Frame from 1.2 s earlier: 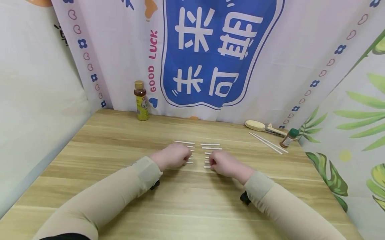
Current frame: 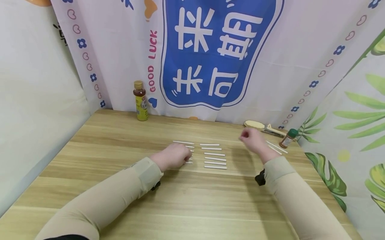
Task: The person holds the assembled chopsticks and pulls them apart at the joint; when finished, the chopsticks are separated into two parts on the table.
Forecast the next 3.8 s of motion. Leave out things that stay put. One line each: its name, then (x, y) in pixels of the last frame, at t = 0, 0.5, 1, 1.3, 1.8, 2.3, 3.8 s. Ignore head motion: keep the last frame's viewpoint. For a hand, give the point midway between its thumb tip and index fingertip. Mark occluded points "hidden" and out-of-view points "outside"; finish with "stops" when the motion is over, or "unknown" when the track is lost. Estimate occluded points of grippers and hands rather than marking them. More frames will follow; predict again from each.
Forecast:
white two-piece chopstick: (274, 149) (265, 143) (263, 147) (249, 140) (219, 145) (204, 152) (215, 133)
left hand: (180, 160) (180, 160) (180, 160) (180, 160) (186, 154) (197, 154) (177, 131)
right hand: (235, 139) (260, 145) (259, 148) (245, 142) (215, 146) (200, 154) (209, 135)

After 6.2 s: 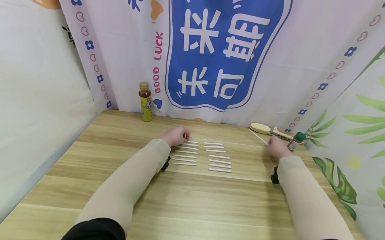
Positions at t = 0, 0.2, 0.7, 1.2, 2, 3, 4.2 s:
white two-piece chopstick: (267, 143) (252, 134) (222, 137) (212, 149) (209, 154) (217, 175) hidden
left hand: (182, 141) (183, 140) (202, 133) (205, 150) (202, 153) (183, 166) unknown
right hand: (260, 143) (248, 136) (218, 137) (206, 150) (206, 153) (211, 172) unknown

